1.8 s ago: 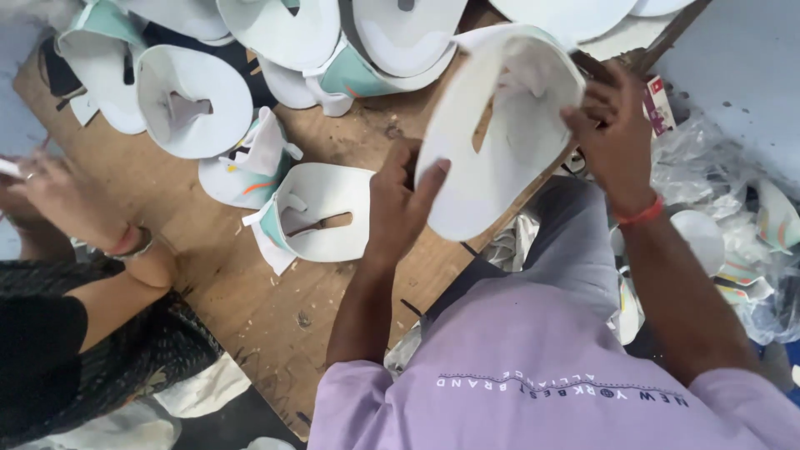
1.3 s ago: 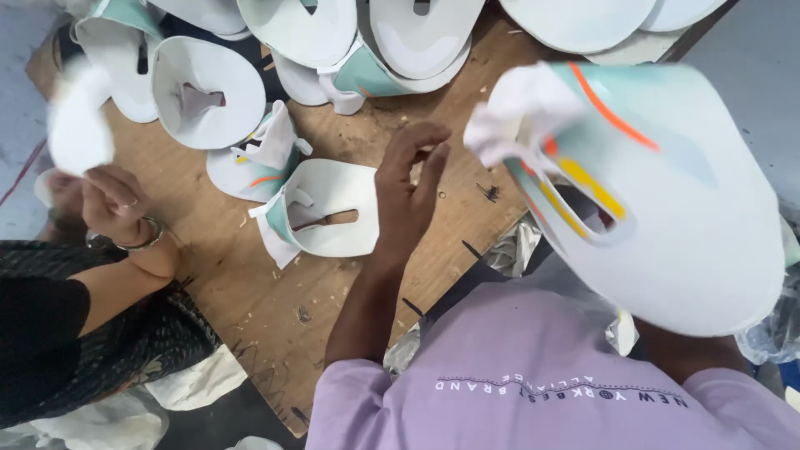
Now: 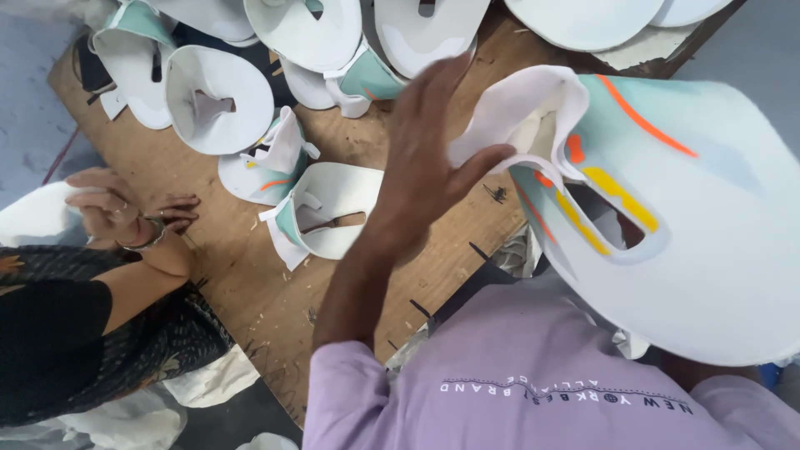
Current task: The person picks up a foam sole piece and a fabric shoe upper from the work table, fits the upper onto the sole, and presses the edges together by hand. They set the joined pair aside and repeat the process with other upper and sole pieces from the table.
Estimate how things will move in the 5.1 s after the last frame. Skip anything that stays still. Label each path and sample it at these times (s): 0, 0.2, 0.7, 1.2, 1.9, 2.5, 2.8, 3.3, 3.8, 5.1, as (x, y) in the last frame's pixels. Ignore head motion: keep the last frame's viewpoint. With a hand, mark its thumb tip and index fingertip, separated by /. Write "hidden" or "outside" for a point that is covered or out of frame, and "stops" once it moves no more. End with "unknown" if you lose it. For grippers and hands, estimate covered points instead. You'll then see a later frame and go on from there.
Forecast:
white and mint shoe upper with orange stripes: (638, 206) (645, 197) (530, 105) (452, 135) (473, 147) (493, 137) (526, 101) (532, 103) (530, 105) (544, 100)
left hand: (491, 133)/(462, 71) (476, 95)/(467, 62) (533, 274)/(550, 262) (499, 136)/(498, 117) (489, 170)/(487, 148) (505, 161)/(492, 138) (499, 136)/(496, 112) (494, 144)/(496, 130) (491, 150)/(496, 125) (527, 166)/(523, 132)
right hand: (567, 107)/(564, 87) (574, 109)/(570, 89) (563, 124)/(564, 111) (528, 152)/(539, 126) (529, 151)/(540, 144) (493, 181)/(476, 169) (538, 128)/(528, 120) (541, 118)/(543, 113) (524, 122)/(538, 128) (526, 115)/(522, 109)

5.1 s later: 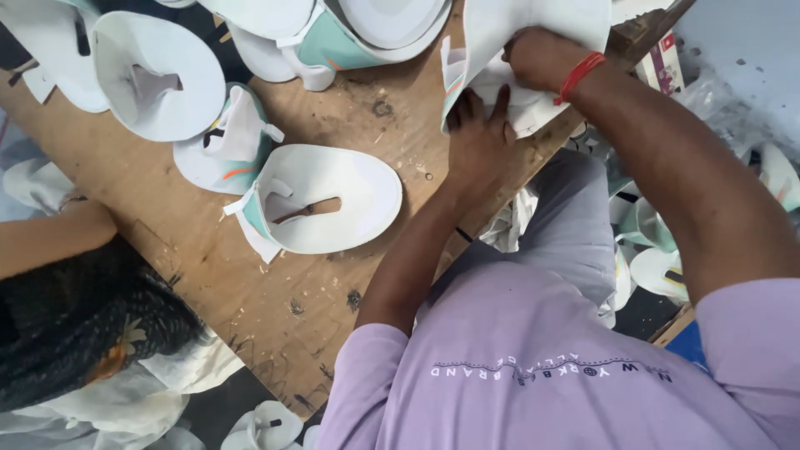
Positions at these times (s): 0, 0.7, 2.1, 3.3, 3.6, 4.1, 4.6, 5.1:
white and mint shoe upper with orange stripes: (525, 50) (507, 64) (528, 87) (503, 103) (503, 108) (504, 101) (482, 96) (497, 98)
left hand: (508, 128)/(503, 90) (512, 131)/(499, 101) (501, 107)/(514, 92) (483, 103)/(484, 63) (489, 102)/(489, 67) (502, 101)/(501, 86) (477, 106)/(476, 100) (486, 115)/(490, 97)
right hand: (505, 68)/(500, 61) (493, 87)/(487, 79) (497, 144)/(487, 112) (512, 128)/(507, 100) (517, 127)/(509, 103) (520, 131)/(513, 101) (507, 132)/(499, 103) (508, 137)/(500, 105)

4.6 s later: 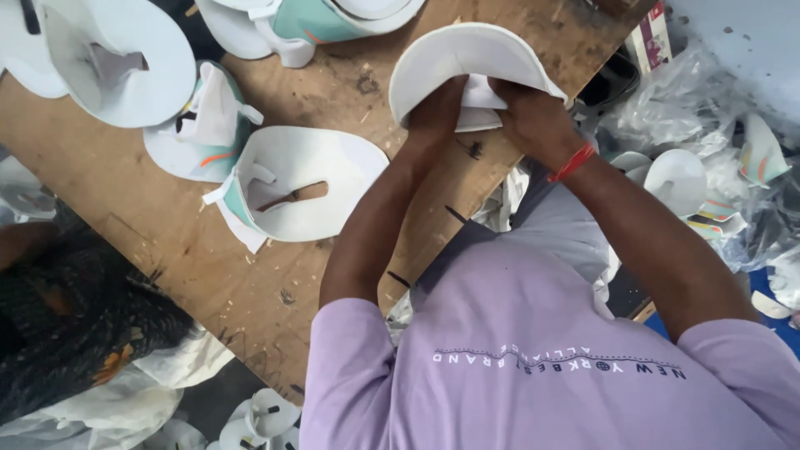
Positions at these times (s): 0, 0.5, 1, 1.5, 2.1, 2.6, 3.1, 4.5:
white and mint shoe upper with orange stripes: (475, 72) (491, 75) (517, 67) (510, 123) (506, 96) (435, 88) (429, 84) (439, 96)
left hand: (470, 84)/(468, 77) (479, 93)/(483, 74) (497, 94)/(499, 82) (509, 104)/(515, 79) (505, 111)/(511, 83) (466, 90)/(469, 79) (446, 92)/(451, 66) (475, 88)/(466, 64)
right hand: (502, 112)/(493, 80) (503, 117)/(494, 82) (506, 115)/(506, 86) (497, 110)/(504, 72) (500, 112)/(496, 88) (467, 137)/(459, 91) (461, 122)/(456, 89) (484, 88)/(474, 68)

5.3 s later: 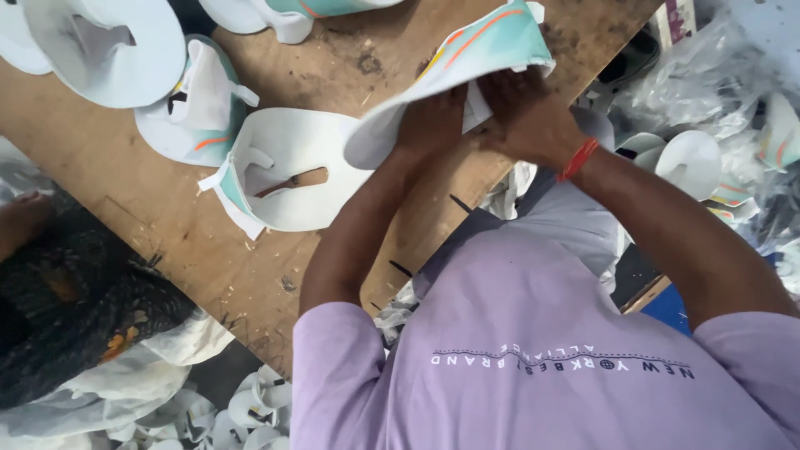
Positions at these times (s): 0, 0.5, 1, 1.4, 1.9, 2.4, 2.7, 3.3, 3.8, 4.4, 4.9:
white and mint shoe upper with orange stripes: (452, 77) (467, 72) (438, 77) (519, 60) (521, 64) (528, 60) (533, 63) (526, 74) (507, 70) (529, 44) (613, 55)
left hand: (462, 100)/(462, 57) (499, 138)/(497, 101) (511, 114)/(501, 65) (482, 94)/(466, 34) (466, 91)/(467, 49) (462, 77)/(475, 49) (470, 102)/(477, 66) (502, 148)/(480, 81) (501, 170)/(490, 129) (481, 166)/(464, 135) (581, 154)/(585, 86)
right hand: (473, 147)/(477, 77) (477, 94)/(468, 64) (481, 42)/(472, 14) (486, 146)/(476, 133) (475, 66)/(467, 49) (468, 57)/(473, 31) (486, 60)/(481, 45) (499, 144)/(487, 126) (449, 118)/(439, 92) (501, 128)/(491, 96) (609, 146)/(624, 106)

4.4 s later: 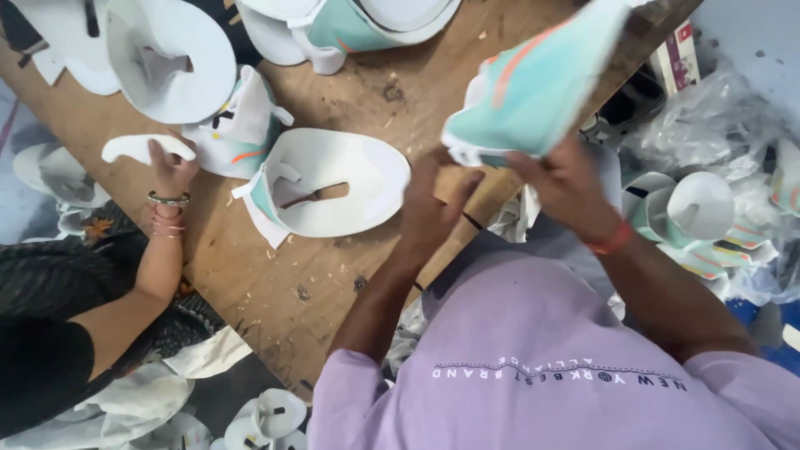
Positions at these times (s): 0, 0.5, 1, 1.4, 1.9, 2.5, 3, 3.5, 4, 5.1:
white and mint shoe upper with orange stripes: (538, 85) (616, 98) (666, 144) (704, 179) stops
white and mint shoe upper with orange stripes: hidden hidden hidden hidden outside outside (516, 168) (531, 169) (563, 182) (572, 203)
left hand: (490, 186)/(475, 158) (580, 174)/(583, 114) (543, 83)/(538, 81) outside outside outside (479, 102)/(458, 89) (450, 61)/(444, 18) (444, 21)/(445, 19) (470, 24)/(479, 21)
right hand: (509, 152)/(501, 124) (609, 172)/(622, 137) unknown

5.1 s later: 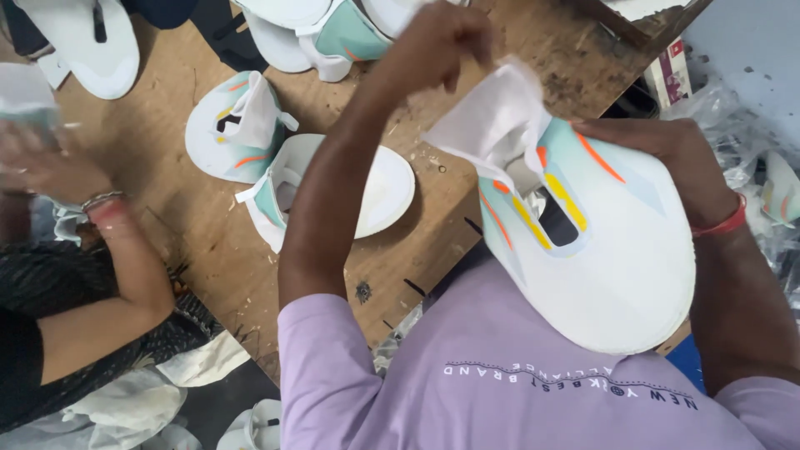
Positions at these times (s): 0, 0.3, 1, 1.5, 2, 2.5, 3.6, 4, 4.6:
white and mint shoe upper with orange stripes: (578, 219) (505, 94) (449, 95) (508, 65) (510, 68) (507, 111) (516, 57) (532, 107) (515, 109)
right hand: (604, 160)/(582, 129) (547, 104)/(547, 75) (460, 162)/(444, 139) (518, 82)/(515, 69) (517, 81)/(505, 61) (488, 123)/(487, 96) (508, 92)/(512, 69) (514, 116)/(514, 104) (506, 125)/(497, 105)

